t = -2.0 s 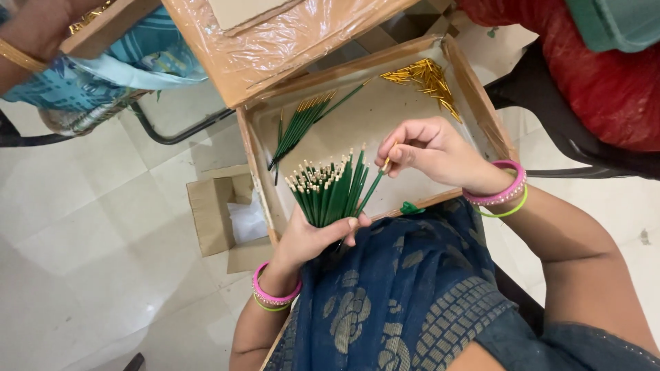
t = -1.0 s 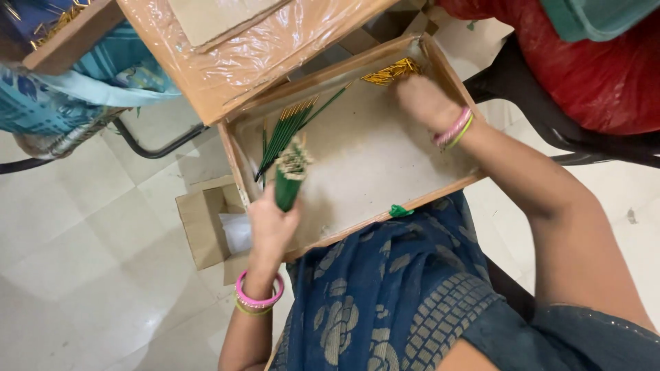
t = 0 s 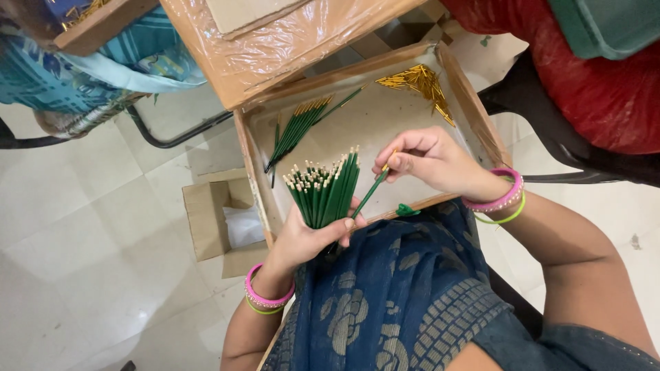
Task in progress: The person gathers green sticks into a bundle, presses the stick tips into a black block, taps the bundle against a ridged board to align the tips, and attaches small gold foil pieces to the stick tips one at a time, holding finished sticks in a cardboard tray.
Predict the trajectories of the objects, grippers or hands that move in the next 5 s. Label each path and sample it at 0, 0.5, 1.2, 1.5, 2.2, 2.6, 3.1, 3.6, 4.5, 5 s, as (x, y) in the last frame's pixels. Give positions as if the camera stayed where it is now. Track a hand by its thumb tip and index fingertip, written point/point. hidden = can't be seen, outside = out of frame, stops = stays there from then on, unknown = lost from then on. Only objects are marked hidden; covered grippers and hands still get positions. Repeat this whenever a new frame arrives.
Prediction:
bundle of green sticks: (323, 198) (324, 195) (289, 190) (302, 186) (315, 199) (322, 202) (295, 177) (296, 183) (322, 192) (320, 170)
green stick: hidden hidden hidden (317, 172) (360, 190) (366, 196) hidden hidden hidden hidden
green stick: hidden hidden hidden hidden hidden hidden hidden (323, 157) (390, 100) (390, 100)
gold foil piece: hidden hidden hidden hidden hidden hidden hidden hidden (388, 155) (337, 120)
left hand: (349, 219)/(354, 202) (349, 219)/(354, 202) (307, 205)/(308, 191) (320, 198)/(317, 188) (347, 217)/(349, 208) (350, 221)/(354, 213) (301, 192)/(292, 180) (315, 198)/(318, 191) (348, 215)/(354, 196) (320, 184)/(312, 165)
right hand: (393, 159)/(380, 162) (384, 169)/(381, 173) (357, 110)/(349, 103) (377, 140)/(379, 135) (397, 156)/(384, 152) (389, 167)/(383, 168) (408, 110)/(401, 103) (420, 104)/(420, 100) (394, 145)/(383, 148) (376, 140)/(362, 138)

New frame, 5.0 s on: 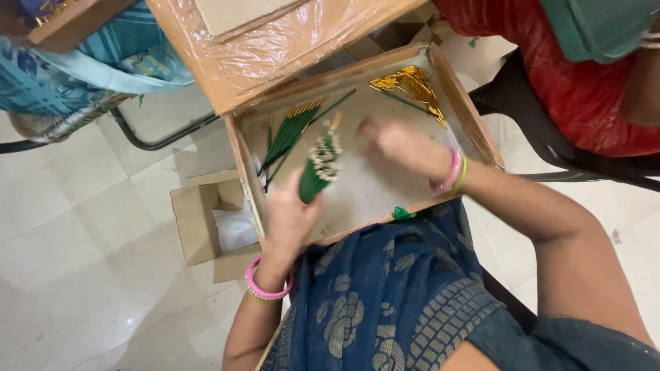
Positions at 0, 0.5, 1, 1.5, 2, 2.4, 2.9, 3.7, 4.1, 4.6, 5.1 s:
bundle of green sticks: (318, 172) (268, 180) (276, 186) (307, 186) (322, 209) (324, 207) (255, 195) (271, 201) (254, 191) (270, 178) (288, 176)
green stick: hidden hidden hidden (344, 171) (369, 198) (361, 195) hidden hidden hidden hidden hidden
gold foil piece: hidden hidden hidden (391, 133) (392, 166) (389, 155) hidden hidden hidden hidden hidden
green stick: hidden hidden hidden hidden hidden hidden hidden (315, 192) (305, 191) (312, 175) (321, 173)
left hand: (318, 187)/(310, 167) (291, 186)/(293, 183) (302, 195)/(303, 187) (333, 204)/(336, 188) (345, 231)/(352, 211) (343, 223)/(350, 209) (282, 200)/(284, 192) (300, 220)/(299, 203) (288, 215)/(285, 200) (297, 200)/(295, 183) (307, 195)/(306, 179)
right hand: (376, 143)/(360, 140) (389, 117)/(388, 104) (399, 102)/(397, 101) (399, 141)/(385, 131) (406, 158)/(392, 159) (378, 169)/(378, 173) (365, 146)/(363, 144) (345, 154)/(330, 159) (334, 164)/(328, 167) (330, 148)/(319, 151) (333, 147)/(333, 156)

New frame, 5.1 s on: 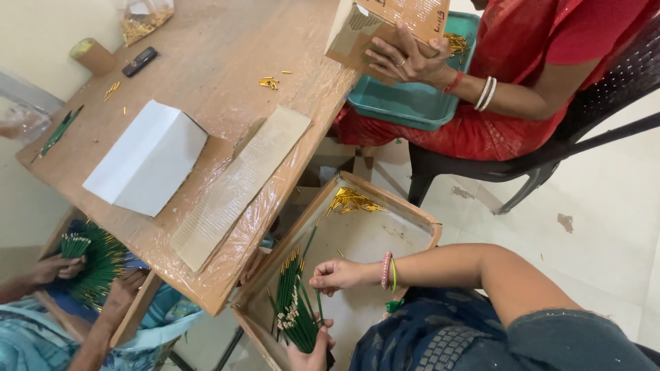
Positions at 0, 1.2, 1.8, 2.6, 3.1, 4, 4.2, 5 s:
bundle of green sticks: (300, 324) (313, 321) (325, 323) (312, 345) (301, 349) (301, 336) (311, 329) (324, 328)
green stick: hidden hidden hidden hidden hidden hidden (311, 298) (341, 300)
left hand: (323, 329)/(316, 316) (331, 335)/(329, 319) (332, 342)/(318, 323) (336, 346)/(332, 342) (325, 349)/(322, 344) (319, 336)/(323, 330) (330, 331)/(329, 320) (345, 332)/(342, 316)
right hand: (313, 282)/(319, 287) (333, 262)/(327, 265) (332, 273)/(331, 280) (350, 257)/(347, 255) (351, 231)/(343, 227) (344, 292)/(338, 288) (345, 297)/(340, 293) (347, 252)/(343, 258)

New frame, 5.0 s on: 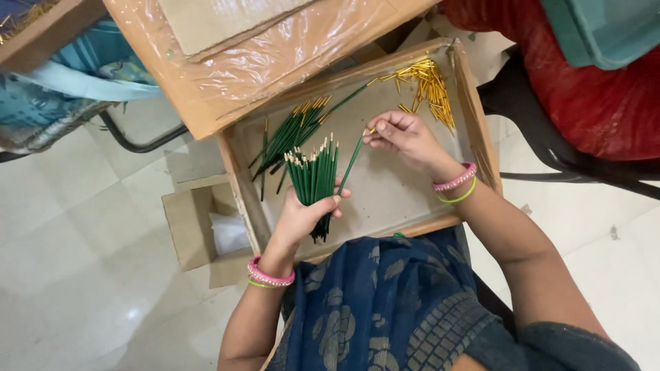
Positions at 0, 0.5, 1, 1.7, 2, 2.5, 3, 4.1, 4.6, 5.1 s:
bundle of green sticks: (315, 180) (318, 176) (298, 170) (312, 174) (316, 178) (322, 180) (284, 171) (298, 167) (298, 168) (294, 162)
green stick: hidden hidden hidden (341, 162) (350, 171) (353, 177) hidden hidden hidden hidden
gold foil piece: hidden hidden hidden hidden hidden hidden hidden hidden (359, 144) (344, 128)
left hand: (335, 198)/(340, 182) (334, 198)/(340, 183) (303, 183)/(297, 180) (333, 190)/(334, 172) (335, 196)/(337, 182) (338, 201)/(342, 189) (306, 180)/(304, 169) (320, 187)/(322, 182) (318, 186)/(321, 182) (315, 178)/(318, 173)
right hand: (382, 123)/(373, 127) (385, 125)/(376, 128) (361, 151)/(354, 142) (393, 115)/(385, 110) (382, 127)/(372, 129) (369, 149)/(368, 156) (400, 128)/(395, 111) (370, 142)/(366, 135) (376, 148)/(373, 143) (357, 145)/(349, 135)

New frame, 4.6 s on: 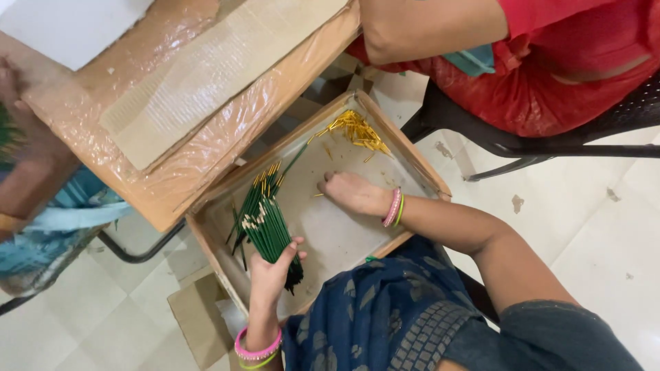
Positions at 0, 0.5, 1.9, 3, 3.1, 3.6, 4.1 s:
bundle of green sticks: (269, 233) (263, 229) (284, 226) (298, 227) (284, 226) (275, 231) (277, 235)
gold foil piece: (319, 195) (298, 186) (298, 189) hidden hidden hidden hidden
left hand: (291, 243)/(294, 239) (285, 237)/(287, 232) (295, 243)/(300, 237) (312, 248)/(313, 240) (303, 244)/(303, 231) (296, 245)/(296, 232) (297, 250)/(296, 234)
right hand: (334, 193)/(331, 189) (314, 197)/(304, 190) (303, 203)/(302, 202) (347, 157)/(346, 150) (339, 161)/(338, 153) (318, 171)/(311, 174) (312, 184)/(309, 187)

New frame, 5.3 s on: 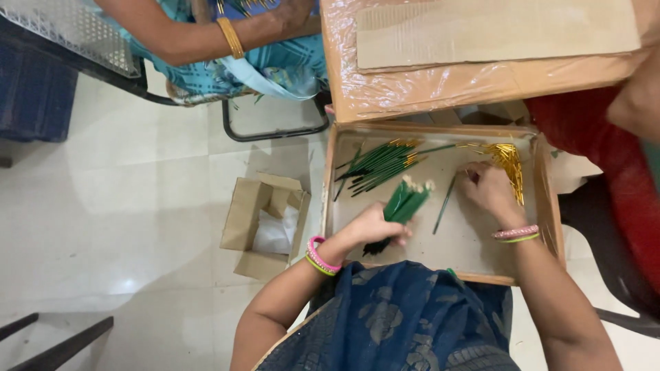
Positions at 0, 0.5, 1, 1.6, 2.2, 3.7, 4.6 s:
bundle of green sticks: (404, 204) (388, 193) (392, 194) (397, 202) (375, 189) (348, 203) (371, 209)
left hand: (404, 232)/(411, 227) (405, 214)/(408, 212) (405, 221)/(408, 212) (406, 226)/(410, 219) (389, 206)/(383, 203) (357, 224)/(359, 221) (376, 233)/(375, 224)
right hand: (466, 181)/(468, 169) (462, 182)/(455, 177) (458, 185)/(447, 181) (441, 200)/(437, 203) (511, 196)/(510, 189) (470, 193)/(467, 187) (467, 193)/(468, 183)

